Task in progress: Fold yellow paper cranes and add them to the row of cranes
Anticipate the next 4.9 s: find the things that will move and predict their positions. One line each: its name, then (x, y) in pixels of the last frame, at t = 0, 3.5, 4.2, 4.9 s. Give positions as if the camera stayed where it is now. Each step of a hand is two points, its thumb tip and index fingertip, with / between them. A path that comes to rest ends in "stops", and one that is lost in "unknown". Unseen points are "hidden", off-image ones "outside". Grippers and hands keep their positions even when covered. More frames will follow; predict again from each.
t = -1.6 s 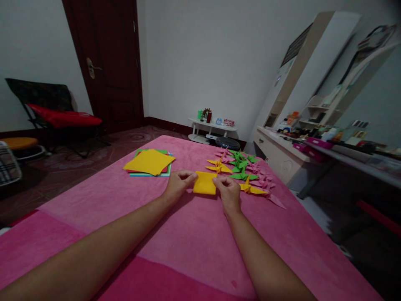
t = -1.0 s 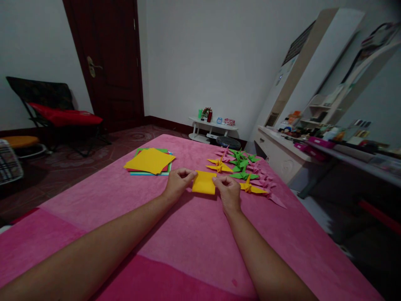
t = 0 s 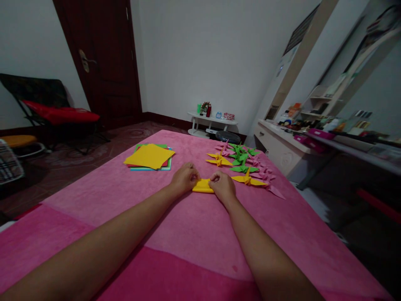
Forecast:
folded yellow paper: (203, 186) (207, 178) (205, 165) (207, 166)
left hand: (195, 179)/(199, 180) (202, 180)/(202, 169) (206, 176)/(205, 178) (200, 171)/(196, 180)

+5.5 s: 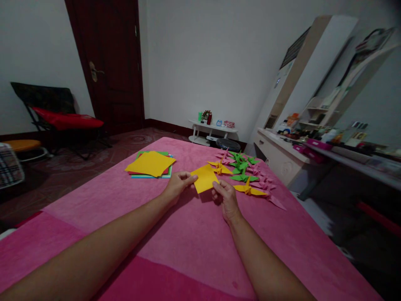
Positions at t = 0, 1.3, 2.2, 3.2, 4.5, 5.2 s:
folded yellow paper: (205, 178) (195, 199) (208, 178) (212, 179) (203, 189) (204, 201)
left hand: (199, 177)/(194, 183) (205, 179)/(196, 187) (208, 183)/(206, 188) (201, 181)/(199, 191) (198, 174)/(197, 181) (202, 178)/(201, 181)
right hand: (214, 184)/(214, 191) (202, 190)/(208, 199) unknown

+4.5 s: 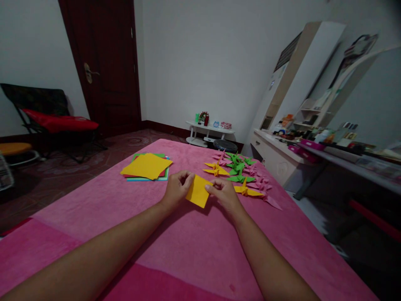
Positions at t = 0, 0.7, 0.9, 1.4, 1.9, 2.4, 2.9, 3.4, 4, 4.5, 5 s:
folded yellow paper: (199, 191) (200, 204) (203, 201) (200, 198) (200, 198) (203, 195) (202, 178) (205, 188) (216, 209) (206, 217) (201, 212)
left hand: (194, 176)/(193, 183) (198, 180)/(197, 183) (203, 189)/(200, 188) (200, 187)/(198, 186) (199, 186)/(198, 185) (198, 179)/(200, 188) (191, 173)/(195, 180) (200, 185)/(203, 188) (201, 219)/(212, 219) (197, 225)/(204, 225) unknown
right hand: (207, 186)/(207, 190) (209, 198)/(210, 199) (210, 193)/(208, 190) (212, 190)/(206, 183) (209, 193)/(208, 193) (212, 190)/(208, 188) (219, 188)/(211, 188) (220, 198)/(213, 201) (236, 220)/(227, 224) (224, 224)/(215, 228) (218, 222)/(214, 225)

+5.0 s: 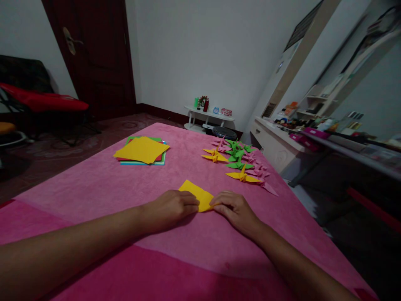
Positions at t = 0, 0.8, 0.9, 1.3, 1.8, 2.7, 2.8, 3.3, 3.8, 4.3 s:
folded yellow paper: (199, 196) (196, 195) (196, 195) (196, 195) (196, 194) (196, 195) (197, 194) (196, 194) (203, 197) (209, 198)
right hand: (216, 206)/(212, 209) (211, 195)/(212, 198) (211, 195)/(212, 198) (210, 195)/(212, 198) (210, 195)/(212, 198) (210, 194)/(212, 197) (210, 194)/(212, 197) (210, 194)/(212, 197) (211, 194)/(212, 197) (218, 189)/(217, 189)

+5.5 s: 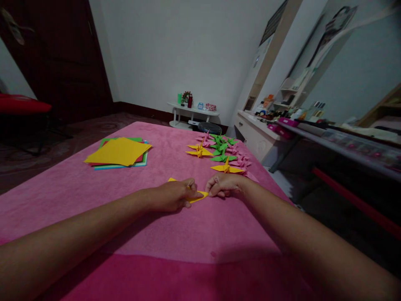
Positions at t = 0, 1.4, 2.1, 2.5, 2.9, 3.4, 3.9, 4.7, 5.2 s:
folded yellow paper: (197, 195) (194, 193) (192, 146) (183, 150) (179, 151) (180, 151) (178, 149) (180, 164) (185, 159)
left hand: (188, 204)/(203, 201) (192, 206)/(201, 183) (185, 153)/(180, 151) (190, 161)/(186, 168) (183, 160)/(180, 164) (184, 159)/(182, 165) (176, 153)/(177, 160) (181, 164)/(182, 168) (176, 156)/(179, 165)
right hand: (210, 196)/(208, 196) (206, 190)/(206, 191) (197, 156)/(201, 162) (190, 162)/(193, 168) (189, 166)/(190, 168) (190, 162)/(189, 167) (183, 166)/(178, 171) (191, 165)/(191, 153) (193, 159)/(195, 161)

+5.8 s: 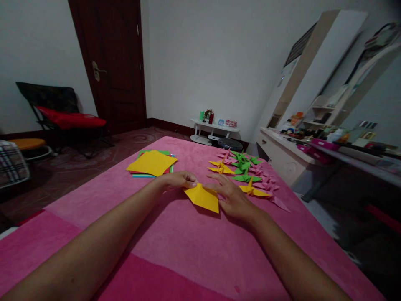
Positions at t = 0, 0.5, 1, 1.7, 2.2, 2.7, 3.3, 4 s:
folded yellow paper: (203, 197) (206, 216) (202, 209) (201, 209) (200, 208) (200, 208) (205, 212) (206, 209)
left hand: (199, 187)/(197, 191) (201, 205)/(205, 207) (193, 226)/(204, 223) (192, 227)/(200, 224) unknown
right hand: (220, 197)/(204, 186) (220, 224)/(207, 222) (213, 211)/(212, 214) (212, 205)/(213, 208) (211, 205)/(212, 207) (212, 204)/(212, 207) (211, 205)/(212, 207) (207, 209)/(208, 206)

